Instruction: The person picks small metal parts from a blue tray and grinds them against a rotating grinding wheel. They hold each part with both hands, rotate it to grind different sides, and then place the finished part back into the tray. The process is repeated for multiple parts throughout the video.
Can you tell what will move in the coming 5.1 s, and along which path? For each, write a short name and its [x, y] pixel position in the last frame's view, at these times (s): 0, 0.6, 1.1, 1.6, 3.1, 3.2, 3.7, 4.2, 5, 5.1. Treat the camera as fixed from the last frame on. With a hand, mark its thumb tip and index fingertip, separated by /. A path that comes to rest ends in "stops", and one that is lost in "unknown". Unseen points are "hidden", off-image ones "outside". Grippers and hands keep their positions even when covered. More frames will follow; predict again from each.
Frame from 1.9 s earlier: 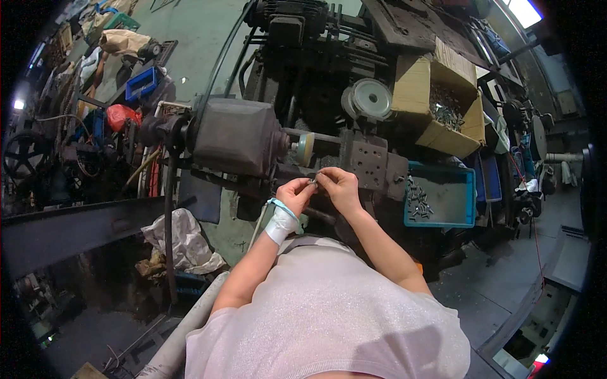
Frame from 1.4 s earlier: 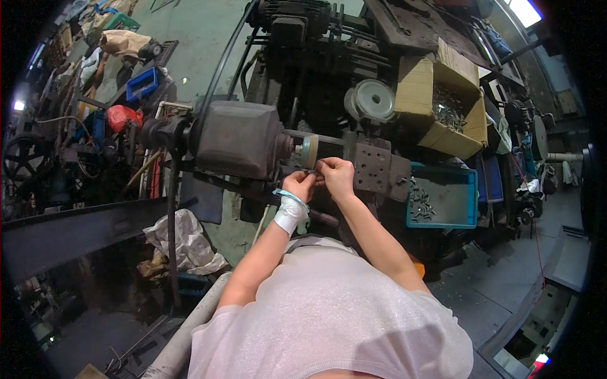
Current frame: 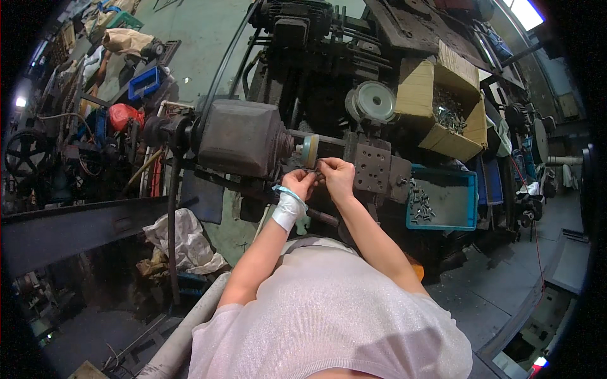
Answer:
small metal part: hidden hidden hidden [313, 190] [315, 176] [317, 177] [316, 172] [315, 169] [337, 187] [359, 185]
left hand: [314, 173]/[314, 181] [316, 171]/[315, 179] [292, 177]/[317, 190] [313, 192]/[315, 192] [310, 175]/[316, 183] [309, 176]/[315, 182] [315, 173]/[316, 179] [314, 172]/[315, 178] [327, 194]/[328, 188] [314, 197]/[318, 193]
right hand: [320, 162]/[319, 163] [320, 160]/[319, 160] [307, 204]/[305, 196] [320, 185]/[319, 180] [323, 168]/[319, 165] [323, 171]/[320, 167] [321, 163]/[320, 163] [319, 161]/[319, 160] [351, 179]/[345, 178] [363, 178]/[354, 180]

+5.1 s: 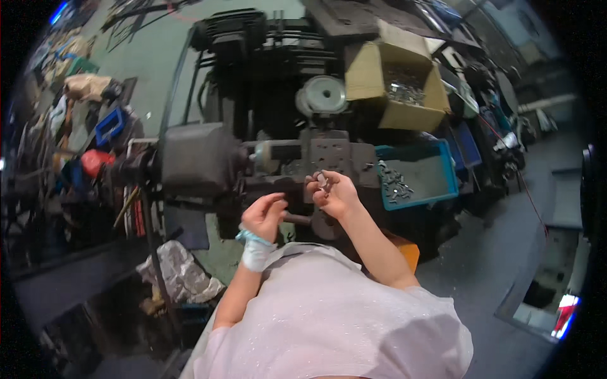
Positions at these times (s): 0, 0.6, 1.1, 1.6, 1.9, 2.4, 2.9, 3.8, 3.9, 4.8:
handful of small metal parts: [395, 185] [395, 185] [395, 185] [385, 167] [383, 160] [380, 161] [380, 156] [378, 161] stops
left hand: [277, 201]/[281, 196] [256, 215]/[260, 215] [260, 221]/[263, 221] [267, 223]/[269, 225] [264, 228]/[268, 230] [265, 230]/[267, 231] [270, 228]/[272, 230] [269, 230]/[271, 231] [269, 231]/[271, 232] [266, 234]/[268, 235]
right hand: [324, 172]/[316, 175] [409, 151]/[410, 155] [392, 196]/[400, 182] [385, 187]/[380, 162] [378, 181]/[375, 160] [376, 178]/[379, 164] [376, 174]/[375, 154] [376, 171]/[378, 160] [376, 171]/[379, 161] [377, 165]/[382, 158]

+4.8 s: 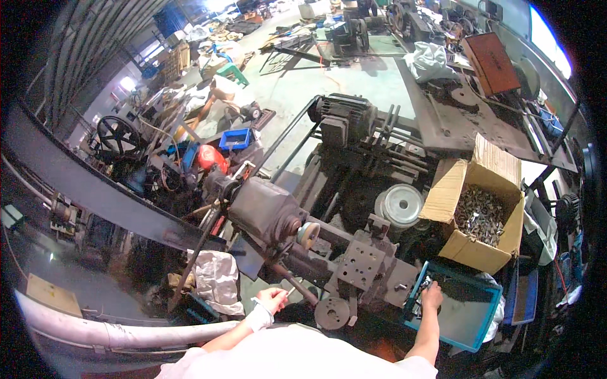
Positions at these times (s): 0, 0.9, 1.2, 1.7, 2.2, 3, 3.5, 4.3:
handful of small metal parts: [427, 289] [451, 307] [433, 309] [317, 285] [295, 291] hidden hidden hidden
small metal part: hidden hidden hidden hidden [313, 284] [311, 274] [311, 264] [319, 255]
left hand: [284, 292]/[286, 294] [288, 290]/[291, 292] [318, 284]/[324, 288] [322, 272]/[334, 280] [303, 280]/[308, 278] [307, 276]/[310, 275] [311, 268]/[314, 269] [316, 256]/[314, 262]
right hand: [427, 289]/[435, 285] [462, 301]/[457, 296] [446, 300]/[440, 298] [306, 298]/[302, 285] [310, 289]/[312, 291] [315, 274]/[317, 274] [316, 261]/[318, 262] [325, 248]/[325, 252]

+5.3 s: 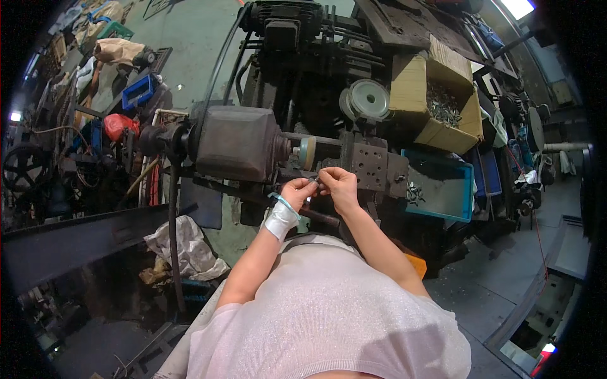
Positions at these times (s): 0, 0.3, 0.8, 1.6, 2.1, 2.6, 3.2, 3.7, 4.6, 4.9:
small metal part: hidden hidden hidden [314, 183] [314, 189] [315, 172] [315, 172] [318, 177] [314, 171] [319, 173]
right hand: [321, 172]/[319, 172] [318, 164]/[316, 165] [317, 162]/[316, 163] [321, 184]/[317, 185] [319, 184]/[318, 181] [318, 163]/[317, 166] [315, 161]/[315, 163] [322, 169]/[318, 169] [316, 161]/[314, 162] [328, 162]/[324, 163]

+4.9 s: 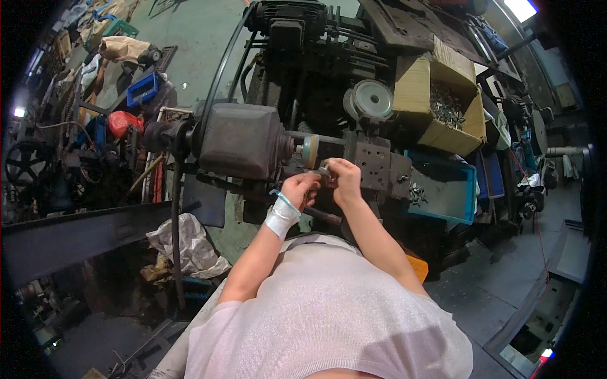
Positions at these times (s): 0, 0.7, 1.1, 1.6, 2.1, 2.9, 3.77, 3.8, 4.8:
left hand: [310, 172]/[318, 180] [312, 184]/[317, 185] [316, 183]/[317, 187] [317, 173]/[316, 182] [314, 174]/[315, 184] [317, 173]/[314, 180] [301, 177]/[309, 173] [301, 179]/[309, 174] [314, 189]/[317, 186]
right hand: [332, 161]/[327, 162] [325, 177]/[323, 177] [323, 171]/[323, 172] [321, 161]/[321, 162] [323, 162]/[321, 162] [321, 163]/[320, 164] [337, 166]/[336, 172] [334, 171]/[333, 176] [325, 180]/[323, 182]

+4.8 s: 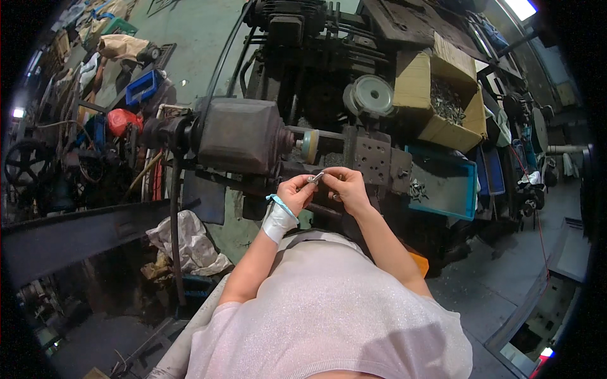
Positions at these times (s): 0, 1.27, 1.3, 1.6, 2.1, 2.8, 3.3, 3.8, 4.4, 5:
small metal part: [317, 177] [315, 164] [315, 164] [317, 170] [316, 166] [321, 166] hidden hidden hidden hidden
small metal part: hidden hidden hidden hidden hidden hidden [309, 181] [314, 177] [316, 166] [318, 165]
left hand: [314, 184]/[317, 181] [316, 168]/[316, 178] [317, 168]/[316, 179] [312, 170]/[317, 179] [316, 168]/[310, 177] [312, 169]/[315, 174] [298, 173]/[314, 169] [316, 182]/[316, 182] [316, 167]/[314, 175] [314, 167]/[316, 175]
right hand: [325, 175]/[322, 177] [321, 158]/[319, 158] [321, 158]/[320, 158] [322, 166]/[319, 164] [319, 160]/[319, 159] [328, 156]/[325, 158] [313, 188]/[314, 182] [322, 173]/[323, 171] [320, 156]/[320, 159] [322, 159]/[321, 159]

